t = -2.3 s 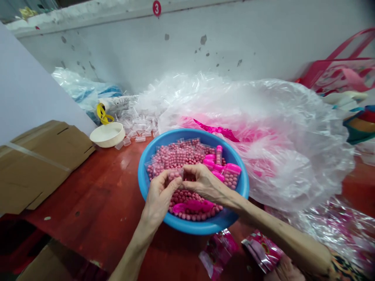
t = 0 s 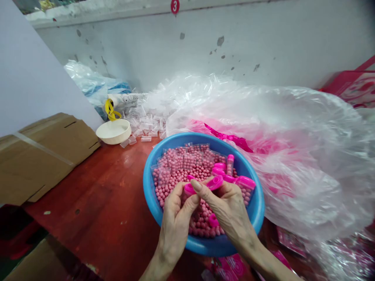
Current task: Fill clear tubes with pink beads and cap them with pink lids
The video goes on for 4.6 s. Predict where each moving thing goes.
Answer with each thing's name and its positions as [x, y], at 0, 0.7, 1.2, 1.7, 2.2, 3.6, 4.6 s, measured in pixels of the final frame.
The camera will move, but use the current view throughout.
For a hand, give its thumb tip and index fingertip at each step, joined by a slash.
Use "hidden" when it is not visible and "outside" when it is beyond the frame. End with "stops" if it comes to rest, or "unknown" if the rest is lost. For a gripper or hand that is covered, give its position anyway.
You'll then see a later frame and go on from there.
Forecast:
clear tube of pink beads: [192, 200] [200, 209] [197, 208] [195, 208] [197, 209] [199, 214] hidden
pink flip lid: [203, 186] [208, 194] [205, 200] [200, 199] [202, 199] [200, 198] hidden
left hand: [199, 191]/[200, 191] [206, 199]/[204, 204] [222, 226]/[209, 207] [210, 219]/[203, 205] [217, 220]/[210, 201] [204, 196]/[210, 188] [210, 228]/[215, 210]
right hand: [191, 183]/[194, 193] [213, 196]/[215, 196] [222, 204]/[217, 211] [214, 204]/[210, 208] [216, 209]/[214, 206] [194, 215]/[201, 185] [202, 184]/[200, 180]

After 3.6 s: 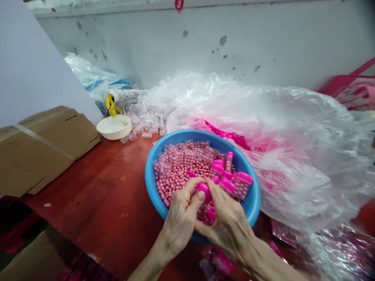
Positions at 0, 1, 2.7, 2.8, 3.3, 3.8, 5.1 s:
clear tube of pink beads: [201, 205] hidden [231, 195] stops
pink flip lid: [203, 190] hidden [233, 188] stops
clear tube of pink beads: hidden hidden [195, 186] [195, 185] [201, 190] [194, 193] [194, 193]
pink flip lid: [212, 212] [212, 212] hidden [207, 196] [216, 187] [200, 182] [197, 182]
left hand: [207, 188]/[212, 181] [211, 218]/[216, 202] [198, 185]/[199, 181] [198, 184]/[198, 180] [203, 191]/[206, 184] [200, 189]/[206, 186] [196, 190]/[200, 181]
right hand: [196, 206]/[203, 178] [204, 177]/[201, 174] unknown

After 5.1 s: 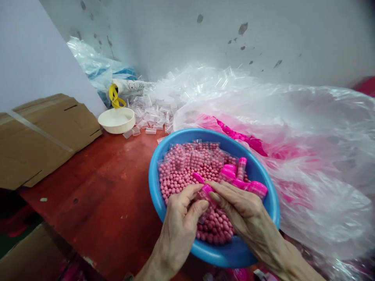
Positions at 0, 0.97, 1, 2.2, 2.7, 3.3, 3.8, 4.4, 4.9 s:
pink flip lid: [208, 192] [207, 196] [207, 195] [216, 194] [210, 191] [207, 192] [217, 195] [205, 189] [199, 189]
left hand: [205, 200]/[209, 189] [207, 202]/[211, 192] [208, 201]/[210, 190] [213, 206]/[212, 215] [209, 199]/[206, 211] [208, 200]/[208, 209] [215, 200]/[214, 208] [206, 198]/[208, 176] [201, 192]/[207, 186]
right hand: [213, 191]/[201, 189] [202, 213]/[200, 187] [203, 211]/[201, 184] [223, 197]/[211, 189] [198, 212]/[207, 181] [203, 208]/[202, 197] [225, 193]/[225, 181] [202, 203]/[204, 190] [188, 203]/[200, 199]

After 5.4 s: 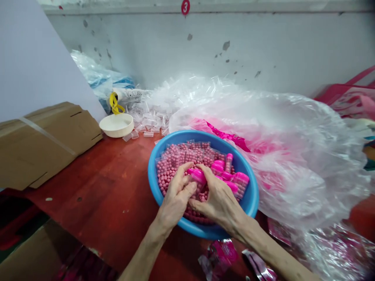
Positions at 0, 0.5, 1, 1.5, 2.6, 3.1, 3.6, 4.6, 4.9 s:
clear tube of pink beads: [196, 186] [197, 196] [206, 200] [218, 201] [214, 205] stops
pink flip lid: [197, 175] [197, 183] [211, 187] [222, 191] [201, 204] stops
clear tube of pink beads: hidden hidden hidden hidden [186, 167] [191, 173] [182, 175] [172, 170] [173, 167]
left hand: [198, 182]/[196, 164] [202, 187]/[204, 178] [199, 177]/[202, 176] [207, 194]/[211, 199] [187, 178]/[184, 166] [188, 170]/[186, 164] [187, 171]/[186, 166] [177, 165]/[178, 163] [173, 165]/[174, 162]
right hand: [192, 193]/[196, 166] [184, 197]/[196, 187] [201, 200]/[213, 185] [227, 197]/[225, 187] [191, 165]/[196, 172] [197, 161]/[200, 168] unknown

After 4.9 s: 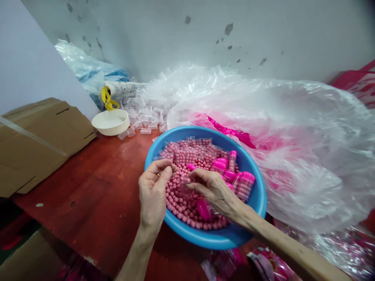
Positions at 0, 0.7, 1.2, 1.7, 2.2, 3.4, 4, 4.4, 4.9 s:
clear tube of pink beads: [171, 169] [191, 186] [194, 189] [181, 178] [190, 181] [194, 186] [189, 189] stops
pink flip lid: [192, 167] [192, 167] [192, 167] [192, 167] [194, 170] [211, 170] [205, 175] [206, 188] [197, 180]
left hand: [171, 167]/[172, 163] [198, 189]/[198, 178] [197, 192]/[204, 177] [191, 182]/[190, 172] [199, 185]/[195, 175] [203, 188]/[203, 182] [198, 184]/[199, 181] [194, 180]/[196, 181] [196, 178]/[197, 181]
right hand: [188, 182]/[189, 187] [203, 167]/[202, 178] [198, 172]/[207, 185] [201, 165]/[199, 170] [202, 175]/[202, 180] [202, 174]/[207, 167] [194, 173]/[196, 173] [203, 189]/[195, 182] [210, 191]/[196, 177]

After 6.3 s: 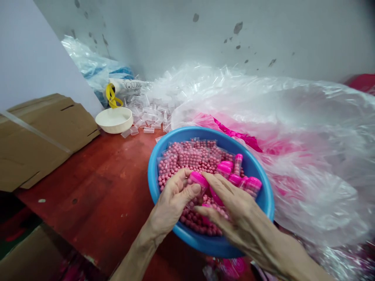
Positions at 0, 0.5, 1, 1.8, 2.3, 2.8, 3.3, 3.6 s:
clear tube of pink beads: [194, 192] [195, 197] [196, 200] [194, 193] [196, 197] [193, 193] [201, 201] [200, 204]
pink flip lid: [199, 180] [198, 184] [202, 184] [206, 180] [207, 184] [201, 182] [203, 184] [200, 185]
left hand: [204, 184]/[203, 182] [205, 190]/[201, 191] [195, 183]/[207, 183] [210, 197]/[202, 186] [209, 199]/[205, 191] [201, 193]/[202, 188] [205, 195]/[208, 187] [205, 196]/[212, 191]
right hand: [204, 202]/[200, 175] [212, 194]/[201, 173] [218, 189]/[201, 176] [212, 194]/[212, 174] [216, 193]/[205, 185] [206, 201]/[200, 176] [200, 206]/[202, 178] [198, 206]/[203, 180]

